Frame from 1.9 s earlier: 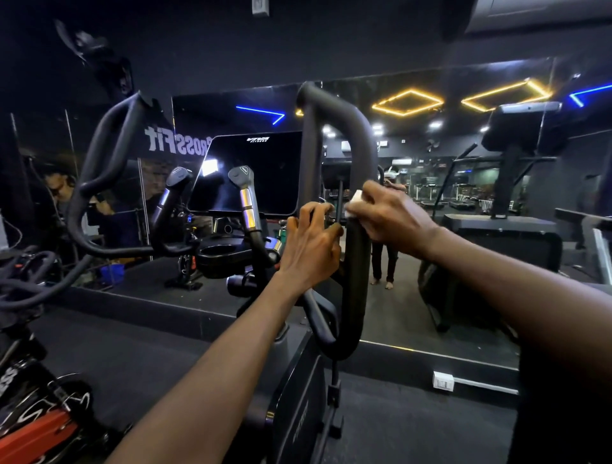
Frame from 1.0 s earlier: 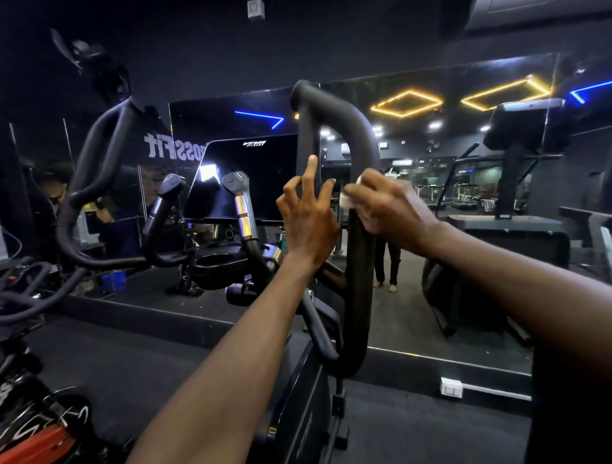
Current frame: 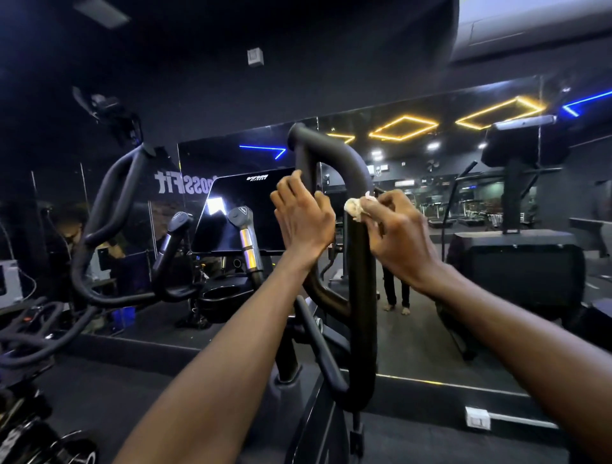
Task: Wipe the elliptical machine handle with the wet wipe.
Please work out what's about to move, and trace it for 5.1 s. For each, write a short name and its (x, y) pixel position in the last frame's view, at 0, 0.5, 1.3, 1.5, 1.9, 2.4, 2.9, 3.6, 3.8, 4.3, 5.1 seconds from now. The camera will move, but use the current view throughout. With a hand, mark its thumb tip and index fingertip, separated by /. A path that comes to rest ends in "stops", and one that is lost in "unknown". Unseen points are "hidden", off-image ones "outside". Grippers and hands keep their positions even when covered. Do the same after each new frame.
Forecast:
white wet wipe: (357, 206) (353, 197) (345, 170) (334, 149) (319, 146) (319, 147) (312, 126) (284, 148) (290, 123) (286, 152) (286, 187)
left hand: (318, 193)/(302, 175) (315, 184)/(301, 175) (316, 186)/(300, 173) (316, 185)/(301, 173) (299, 155)/(296, 166) (293, 153)/(300, 165) (290, 159)/(299, 170) (287, 163)/(298, 172) (288, 167)/(298, 174) (292, 179)/(300, 178) (276, 178)/(297, 189)
right hand: (367, 220)/(361, 207) (367, 211)/(361, 189) (357, 185)/(347, 167) (349, 160)/(338, 147) (336, 157)/(322, 139) (332, 157)/(318, 143) (320, 131)/(320, 127) (288, 145)/(291, 144) (302, 125)/(300, 123) (292, 157)/(293, 158) (297, 193)/(297, 190)

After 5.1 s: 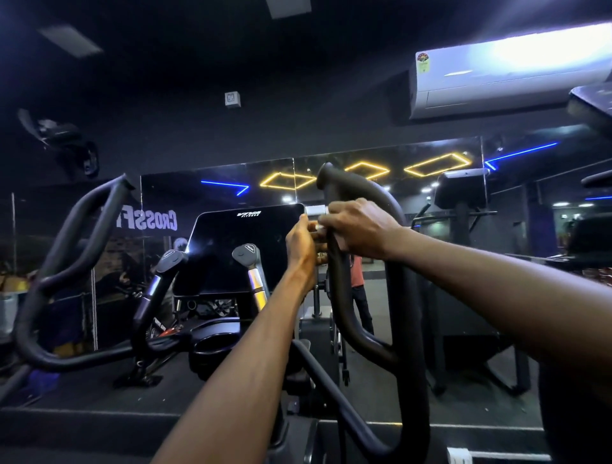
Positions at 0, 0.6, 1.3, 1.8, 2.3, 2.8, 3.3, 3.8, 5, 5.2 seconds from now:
white wet wipe: (318, 226) (325, 268) (337, 339) (391, 354) (385, 359) (356, 322) (348, 257) (345, 250) (342, 202) (345, 199)
left hand: (305, 216)/(327, 227) (308, 234)/(331, 245) (323, 270)/(334, 268) (323, 271)/(336, 272) (321, 271)/(335, 271) (322, 273)/(336, 271) (325, 273)/(336, 264) (327, 258)/(333, 248) (314, 229)/(326, 240) (312, 229)/(324, 241)
right hand: (331, 232)/(329, 229) (342, 284)/(329, 278) (348, 332)/(339, 326) (387, 343)/(383, 349) (377, 333)/(371, 340) (361, 322)/(358, 321) (354, 271)/(356, 263) (353, 252)/(350, 250) (362, 208)/(365, 215) (361, 206)/(370, 214)

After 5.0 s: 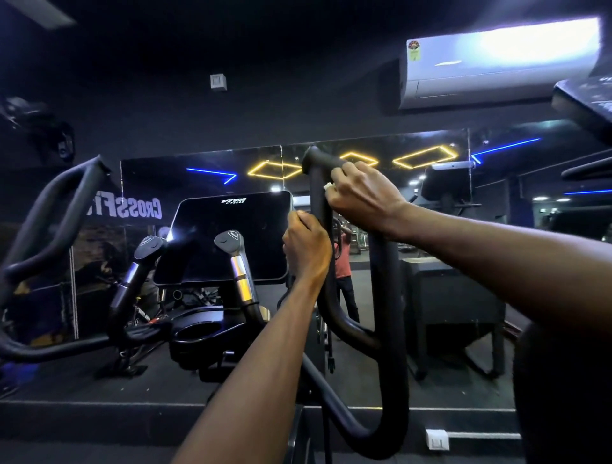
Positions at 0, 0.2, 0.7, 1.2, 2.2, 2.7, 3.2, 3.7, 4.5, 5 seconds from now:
white wet wipe: (328, 187) (331, 184) hidden hidden hidden (377, 346) (393, 384) (397, 343) (406, 380) (395, 300)
left hand: (298, 214)/(311, 225) (297, 214)/(309, 226) (300, 215)/(310, 228) (301, 219)/(309, 228) (309, 234)/(312, 241) (329, 257)/(308, 242) (342, 306)/(330, 281) (381, 290)/(378, 294) (382, 291)/(373, 296) (384, 254)/(377, 265)
right hand: (348, 193)/(351, 200) (347, 190)/(356, 199) (344, 189)/(346, 193) (345, 230)/(343, 225) (359, 317)/(361, 311) (404, 359)/(391, 351) (408, 385)/(397, 377) (404, 340)/(397, 350) (397, 367)/(398, 371) (389, 293)/(399, 300)

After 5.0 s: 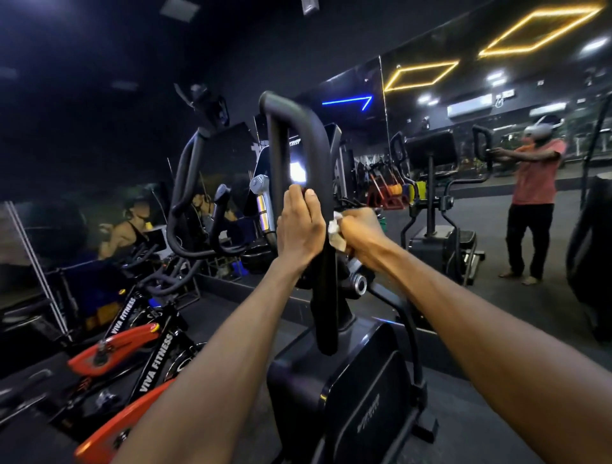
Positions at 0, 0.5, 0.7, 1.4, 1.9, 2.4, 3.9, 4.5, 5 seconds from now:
white wet wipe: (337, 232) (333, 186) (337, 174) (319, 120) (308, 107) (293, 100) (292, 130) (298, 184) (300, 210)
left hand: (308, 191)/(309, 201) (307, 154)/(303, 164) (308, 150)/(304, 159) (298, 116)/(296, 120) (291, 98)/(288, 101) (301, 100)/(289, 100) (295, 102)/(311, 119) (308, 113)/(304, 141) (304, 134)/(312, 159)
right hand: (337, 226)/(332, 232) (336, 192)/(331, 188) (336, 182)/(331, 192) (332, 134)/(324, 100) (318, 117)/(299, 98) (284, 109)/(282, 98) (295, 139)/(289, 129) (299, 179)/(291, 177) (299, 213)/(298, 211)

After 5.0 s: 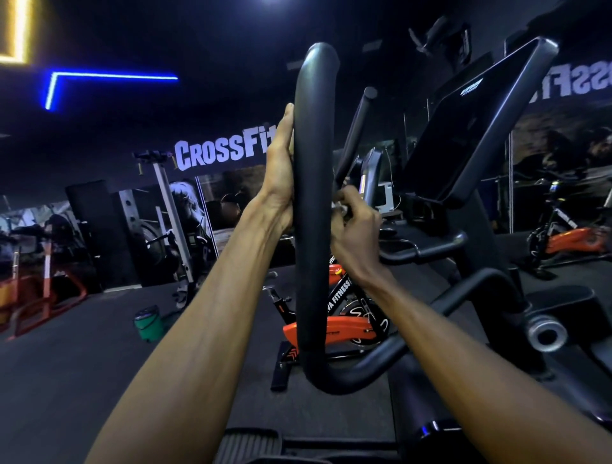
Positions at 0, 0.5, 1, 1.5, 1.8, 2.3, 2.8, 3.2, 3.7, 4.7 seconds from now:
white wet wipe: (339, 207) (335, 251) (337, 265) (337, 283) (331, 316) (330, 345) (323, 359) (315, 354) (334, 390) (354, 368)
left hand: (302, 108)/(337, 138) (304, 173)/(336, 201) (298, 198)/(336, 221) (296, 227)/(342, 255) (296, 242)/(337, 267) (293, 267)/(331, 278) (294, 287)/(336, 306) (299, 293)/(338, 318) (295, 297)/(340, 323) (316, 344)/(354, 352)
right hand: (341, 210)/(331, 209) (342, 258)/(332, 245) (345, 270)/(331, 265) (333, 280)/(335, 279) (332, 321)/(335, 321) (329, 355)/(328, 342) (321, 361)/(323, 346) (317, 355)/(320, 349) (334, 389)/(336, 380) (372, 373)/(362, 365)

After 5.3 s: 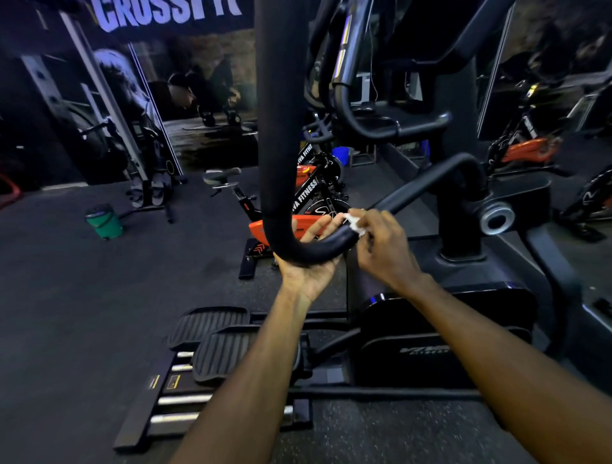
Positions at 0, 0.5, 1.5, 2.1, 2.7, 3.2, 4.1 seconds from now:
white wet wipe: (355, 224) (386, 204) (412, 176) (452, 165) (468, 169) (467, 168) (413, 195)
left hand: (303, 221)/(335, 220) (324, 225)/(355, 218) (421, 184)/(418, 188) (435, 172)/(423, 166) (447, 169)/(434, 161) (437, 173)/(435, 165) (414, 200)/(420, 210)
right hand: (365, 237)/(352, 215) (392, 220)/(380, 190) (427, 194)/(416, 172) (464, 174)/(450, 151) (475, 175)/(472, 155) (471, 165)/(462, 151) (416, 215)/(410, 196)

